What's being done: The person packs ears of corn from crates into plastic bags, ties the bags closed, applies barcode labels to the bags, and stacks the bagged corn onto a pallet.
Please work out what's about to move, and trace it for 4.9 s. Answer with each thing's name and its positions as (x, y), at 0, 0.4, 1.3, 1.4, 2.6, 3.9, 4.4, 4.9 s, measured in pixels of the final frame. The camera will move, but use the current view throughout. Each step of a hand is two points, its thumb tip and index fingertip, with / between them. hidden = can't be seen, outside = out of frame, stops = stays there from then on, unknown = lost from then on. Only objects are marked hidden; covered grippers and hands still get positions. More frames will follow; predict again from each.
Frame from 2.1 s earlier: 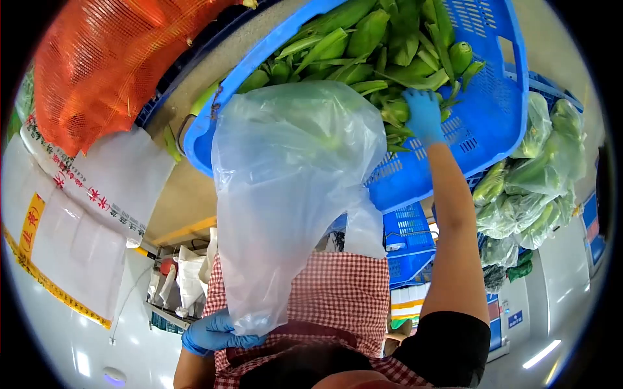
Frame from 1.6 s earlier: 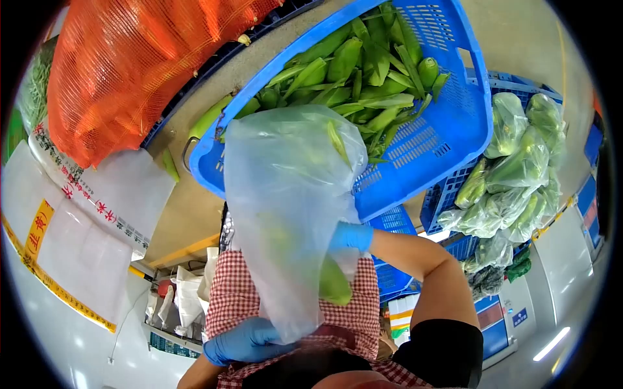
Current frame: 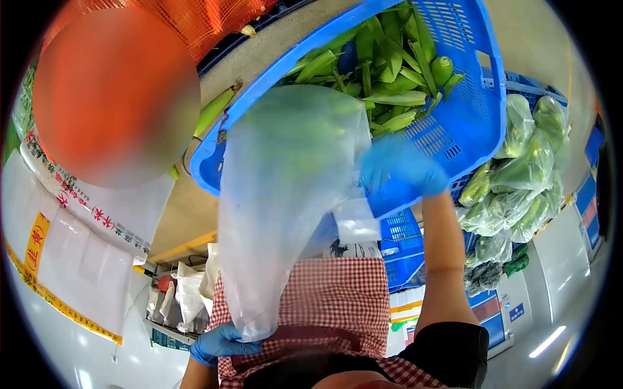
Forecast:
clear plastic bag: (287, 190) (291, 175) (311, 192) (303, 178) (295, 167) (304, 165) (326, 181) (300, 167)
ear of corn: hidden hidden (438, 89) (438, 89) (413, 69) hidden hidden hidden
ear of corn: (441, 71) (441, 71) (441, 71) (441, 71) (441, 71) (457, 101) (347, 258) hidden
ear of corn: hidden hidden hidden hidden hidden (420, 44) (420, 44) (412, 28)
left hand: (254, 347)/(260, 335) (257, 340)/(262, 328) (266, 376)/(273, 345) (245, 358)/(248, 334) (255, 331)/(261, 305) (267, 342)/(273, 330) (297, 367)/(287, 310) (246, 344)/(256, 317)
right hand: (373, 151)/(366, 152) (380, 49)/(394, 42) (334, 249)/(318, 247) (406, 134)/(394, 125) (409, 102)/(409, 94) (444, 88)/(445, 87) (389, 267)/(367, 251) (403, 31)/(420, 17)

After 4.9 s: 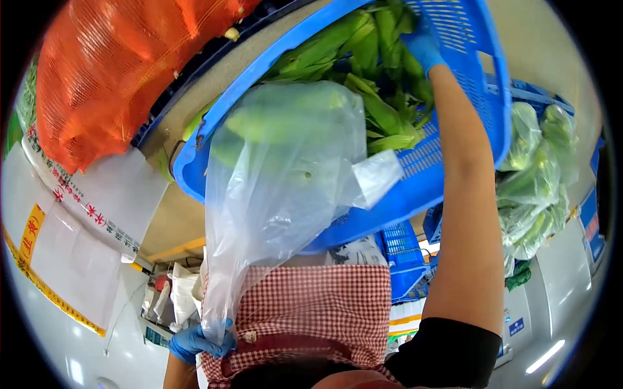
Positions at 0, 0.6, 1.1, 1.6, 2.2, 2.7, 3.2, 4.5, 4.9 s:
clear plastic bag: (282, 175) (278, 185) (267, 182) (261, 176) (272, 175) (275, 165) (273, 165) (281, 164) (294, 165)
ear of corn: (411, 29) (445, 180) hidden hidden hidden hidden hidden hidden hidden
ear of corn: (316, 47) (316, 47) (316, 47) (370, 49) (298, 283) hidden hidden hidden hidden
ear of corn: hidden (363, 44) (363, 44) (363, 44) (363, 44) (364, 51) (412, 51) hidden hidden
ear of corn: hidden (388, 37) (388, 37) (388, 37) (388, 37) (388, 37) (388, 37) (399, 74) (326, 282)
left hand: (215, 352)/(228, 326) (233, 369)/(244, 324) (211, 364)/(224, 322) (210, 352)/(225, 325) (241, 368)/(250, 320) (228, 334)/(244, 310) (232, 346)/(245, 310) (241, 341)/(254, 316) (277, 369)/(285, 322)
right hand: (400, 32)/(418, 18) (430, 210)/(438, 164) (331, 97)/(317, 91) (370, 51)/(371, 46) (301, 255)/(290, 246) (363, 54)/(374, 53) (407, 72)/(413, 59) (390, 84)/(402, 83) (329, 282)/(319, 265)

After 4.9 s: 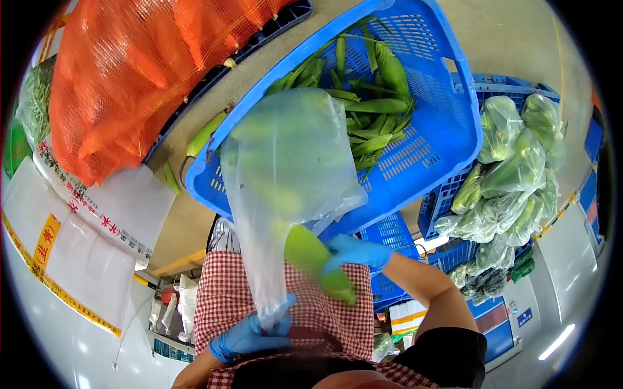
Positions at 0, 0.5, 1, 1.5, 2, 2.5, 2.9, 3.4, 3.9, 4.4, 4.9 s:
clear plastic bag: (287, 170) (281, 172) (280, 171) (283, 158) (288, 170) (305, 351) (319, 380) (316, 360) (317, 344) (314, 355) (317, 354)
ear of corn: (391, 70) (389, 65) (395, 129) (268, 213) hidden hidden hidden hidden hidden hidden hidden
left hand: (282, 342)/(287, 299) (249, 307)/(255, 297) (254, 317)/(262, 295) (206, 310)/(209, 267) (177, 293)/(193, 302) outside outside outside outside (346, 355)/(348, 350) (188, 306)/(192, 301)
right hand: (322, 265)/(314, 253) (386, 81)/(395, 73) (378, 149)/(392, 122) (297, 207)/(307, 185) (324, 297)/(327, 292) outside outside outside outside outside outside/(297, 388)

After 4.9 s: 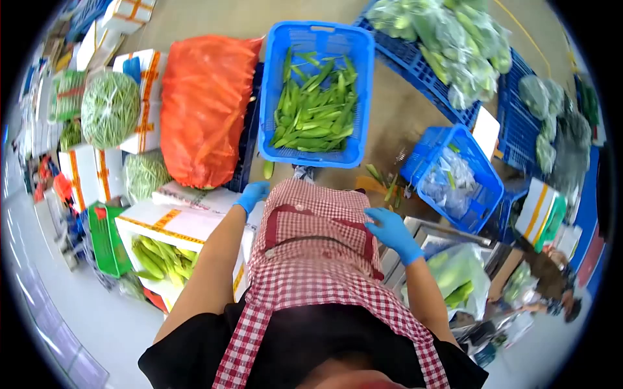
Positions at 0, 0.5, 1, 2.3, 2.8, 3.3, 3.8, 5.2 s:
clear plastic bag: (453, 282) (453, 282) (453, 282) (453, 282) (453, 282) (453, 282) (453, 282) (461, 297)
dark green ear of corn: hidden hidden hidden (272, 143) (278, 156) (313, 140) (452, 266) hidden
pale green ear of corn: hidden hidden hidden (287, 130) (297, 150) (343, 147) (447, 282) hidden
ear of corn: hidden hidden (302, 115) (302, 115) (305, 132) (402, 150) (455, 337) hidden
left hand: (266, 184)/(270, 185) (303, 130)/(302, 131) (300, 99)/(299, 96) (272, 130)/(283, 127) (277, 150)/(288, 147) (311, 118)/(326, 120) (469, 263)/(465, 268) (449, 307)/(450, 299)
right hand: (369, 223)/(369, 210) (320, 138)/(320, 138) (316, 98)/(314, 97) (286, 130)/(287, 115) (314, 133)/(312, 125) (411, 147)/(397, 139) (466, 342)/(463, 329) (443, 358)/(450, 355)

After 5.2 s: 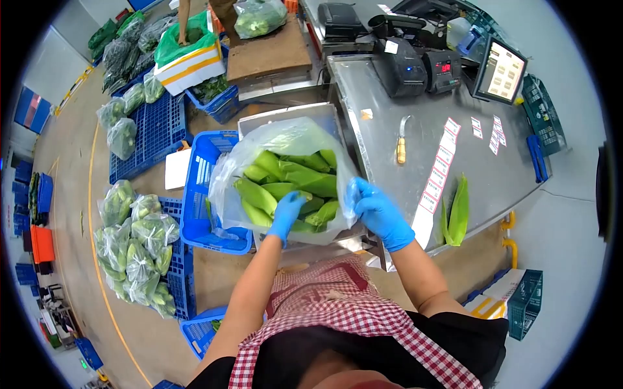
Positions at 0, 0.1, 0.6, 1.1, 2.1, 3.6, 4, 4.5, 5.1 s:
ear of corn: hidden hidden hidden hidden (276, 323) (268, 344) (270, 343) (237, 353) (252, 275)
light green ear of corn: hidden hidden hidden hidden hidden (235, 312) (241, 319) (237, 324) (313, 240)
left hand: (302, 198)/(297, 194) (303, 209)/(302, 204) (253, 266)/(254, 258) (250, 340)/(256, 340) (274, 330)/(274, 328) (261, 354)/(265, 341) (264, 353)/(267, 342) (241, 372)/(244, 359) (230, 305)/(256, 292)
right hand: (357, 209)/(347, 192) (351, 213)/(340, 201) (390, 174)/(386, 172) (247, 339)/(248, 337) (266, 327)/(264, 324) (236, 324)/(228, 316) (233, 329)/(235, 324) (223, 344)/(226, 339) (326, 269)/(305, 260)

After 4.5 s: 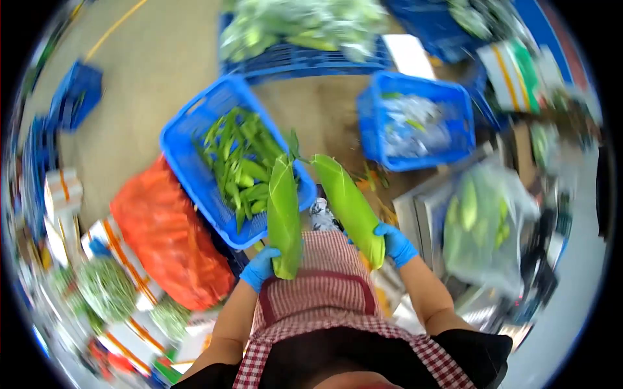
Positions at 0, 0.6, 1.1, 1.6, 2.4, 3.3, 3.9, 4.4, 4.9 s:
clear plastic bag: (485, 224) (485, 224) (499, 239) (532, 273) (537, 253) (531, 252) (536, 257) (539, 266) (540, 268)
ear of corn: (283, 216) (512, 282) (499, 232) stops
light green ear of corn: (350, 209) (490, 281) (514, 245) (514, 245) (514, 245) hidden hidden hidden hidden
ear of corn: hidden hidden hidden hidden hidden hidden (494, 264) (517, 278) (541, 257)
left hand: (277, 251)/(291, 237) (523, 283)/(512, 286) (491, 251)/(487, 241) (538, 252)/(560, 233) (545, 201)/(549, 192) (499, 272)/(494, 269) (492, 280)/(490, 270) (521, 277)/(517, 264) (547, 257)/(546, 239)
right hand: (377, 232)/(353, 217) (512, 313)/(511, 298) (508, 297)/(505, 288) (517, 302)/(513, 303) (518, 304)/(515, 298) (504, 312)/(504, 304) (506, 313)/(506, 306) (513, 308)/(509, 301) (508, 318)/(504, 311)

